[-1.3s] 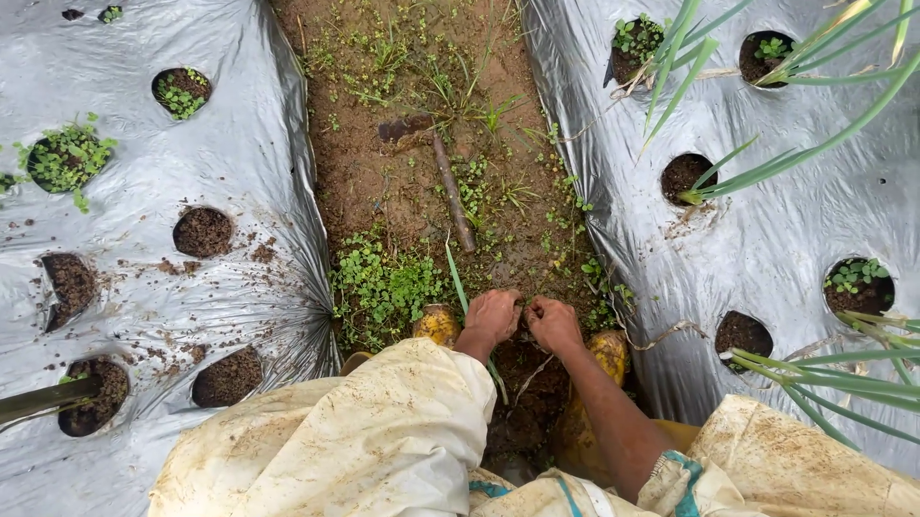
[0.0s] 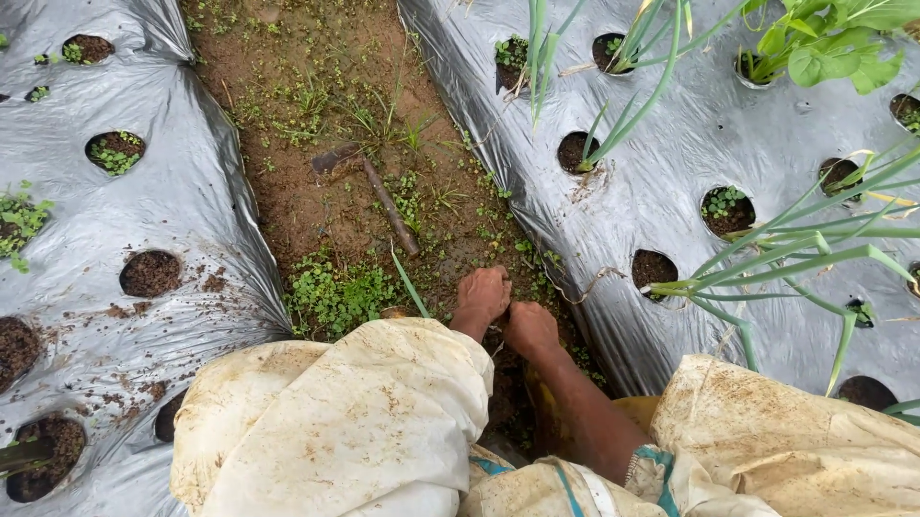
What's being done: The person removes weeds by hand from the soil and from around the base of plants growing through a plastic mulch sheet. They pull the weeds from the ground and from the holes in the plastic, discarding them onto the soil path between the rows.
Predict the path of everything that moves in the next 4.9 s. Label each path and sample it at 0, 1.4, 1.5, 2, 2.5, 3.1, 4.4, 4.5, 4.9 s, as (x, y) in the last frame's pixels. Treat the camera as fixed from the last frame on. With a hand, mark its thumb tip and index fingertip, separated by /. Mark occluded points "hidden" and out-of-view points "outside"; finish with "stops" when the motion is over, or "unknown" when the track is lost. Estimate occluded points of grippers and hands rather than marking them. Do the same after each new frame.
left hand: (515, 279)/(503, 288) (503, 303)/(492, 297) (503, 302)/(494, 297) (498, 289)/(487, 291) (494, 296)/(487, 300) (492, 311)/(487, 300) (487, 292)/(476, 293) (486, 291)/(474, 291) (485, 281)/(476, 288)
right hand: (509, 322)/(511, 323) (537, 300)/(534, 288) (537, 303)/(534, 292) (508, 294)/(505, 287) (541, 294)/(536, 281) (514, 271)/(511, 264) (502, 280)/(507, 263) (503, 287)/(504, 270) (512, 264)/(514, 257)

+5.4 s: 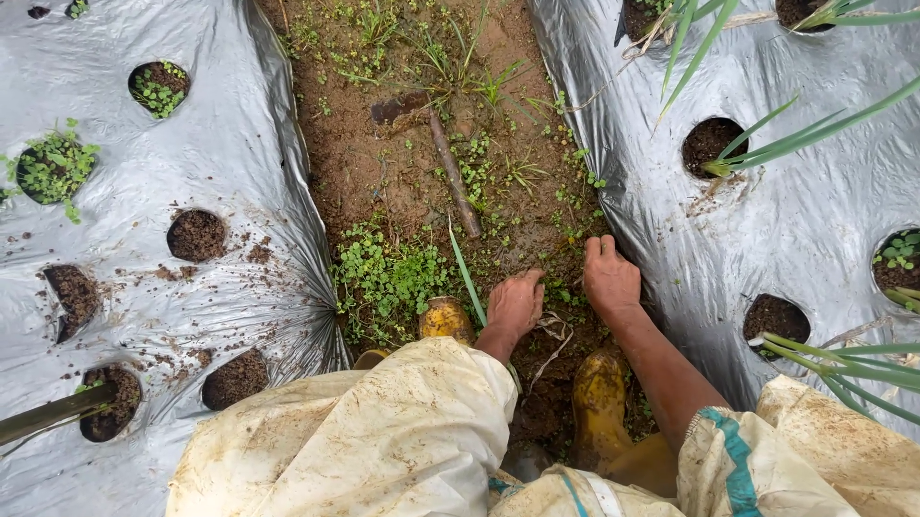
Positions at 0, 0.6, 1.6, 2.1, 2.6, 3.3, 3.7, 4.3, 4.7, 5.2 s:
small clump of muddy weeds: hidden hidden hidden (538, 258) (516, 258) (505, 260) (506, 263) (503, 258) (501, 259) (494, 261)
left hand: (550, 288)/(540, 285) (554, 292)/(527, 261) (529, 277)/(519, 285) (531, 281)/(519, 278) (523, 277)/(510, 280) (514, 279)/(503, 272) (502, 265)/(496, 273) (507, 274)/(497, 264) (502, 273)/(493, 257) (497, 277)/(489, 261)
right hand: (595, 259)/(594, 241) (562, 277)/(566, 269) (603, 251)/(601, 236) (547, 259)/(551, 251) (530, 241)/(526, 242) (498, 252)/(505, 240) (512, 255)/(513, 249) (507, 244)/(511, 244) (508, 250)/(514, 244) (494, 231)/(494, 229)

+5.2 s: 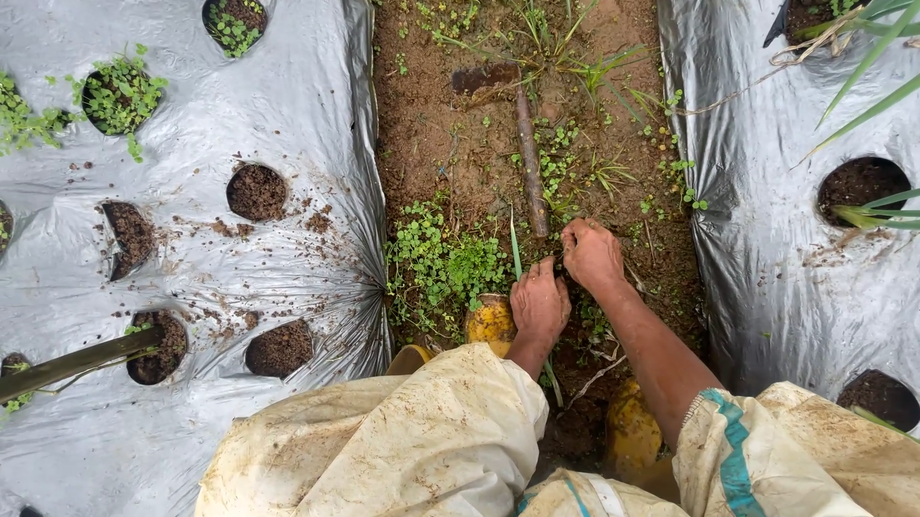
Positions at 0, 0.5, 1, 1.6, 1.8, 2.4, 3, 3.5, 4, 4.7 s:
small clump of muddy weeds: (559, 264) (554, 262) (557, 265) (542, 245) (538, 250) (547, 254) (554, 258) hidden hidden hidden
left hand: (560, 282)/(553, 263) (550, 277)/(549, 251) (552, 277)/(549, 237) (530, 266)/(509, 229) (534, 267)/(522, 234) (553, 268)/(551, 255) (552, 274)/(550, 260) (547, 271)/(540, 265) (548, 283)/(536, 250) (552, 280)/(543, 263)
right hand: (567, 233)/(567, 231) (554, 237)/(558, 214) (570, 248)/(580, 253) (546, 235)/(547, 233) (544, 250)/(545, 250) (606, 257)/(611, 250) (560, 243)/(571, 242) (577, 259)/(579, 252) (566, 245)/(571, 239) (607, 251)/(617, 250)

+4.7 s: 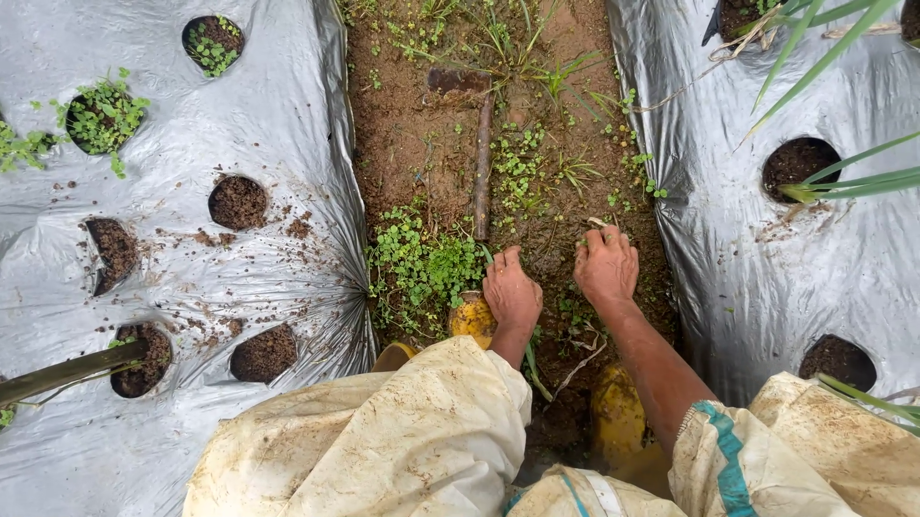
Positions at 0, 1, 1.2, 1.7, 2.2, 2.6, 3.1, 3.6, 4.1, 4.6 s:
small clump of muddy weeds: hidden (558, 265) (575, 260) hidden hidden hidden hidden (524, 246) (516, 246) (507, 246)
left hand: (529, 276)/(520, 260) (549, 293)/(537, 266) (550, 283)/(545, 260) (555, 281)/(546, 273) (557, 284)/(544, 273) (549, 283)/(537, 269) (534, 280)/(524, 255) (524, 277)/(520, 249) (510, 263)/(507, 249) (505, 265)/(497, 242)
right hand: (580, 244)/(589, 243) (557, 266)/(563, 263) (569, 249)/(573, 254) (599, 226)/(601, 221) (591, 228)/(591, 224) (558, 221)/(564, 210) (513, 224)/(514, 221) (526, 217)/(530, 217) (552, 266)/(558, 278) (506, 228)/(507, 219)

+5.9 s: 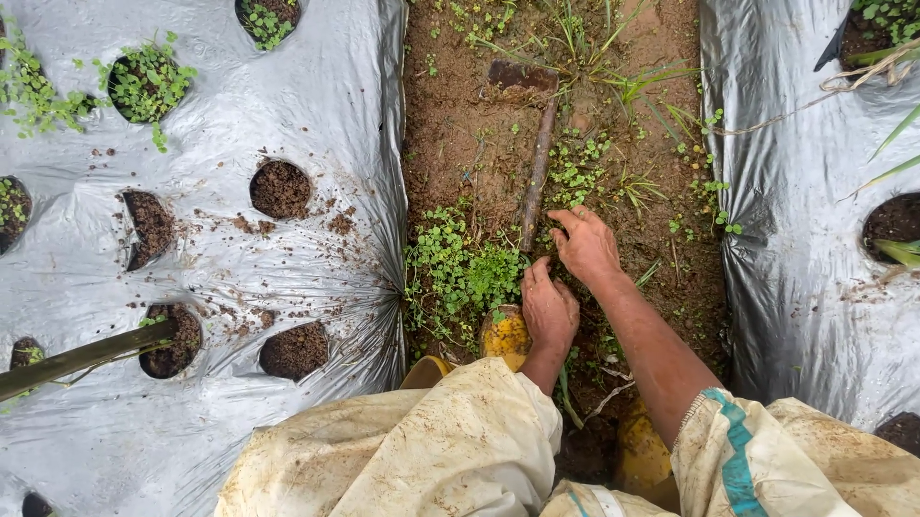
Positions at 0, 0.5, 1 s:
right hand: (554, 232)/(549, 215) (550, 247)/(543, 231) (575, 247)/(575, 242)

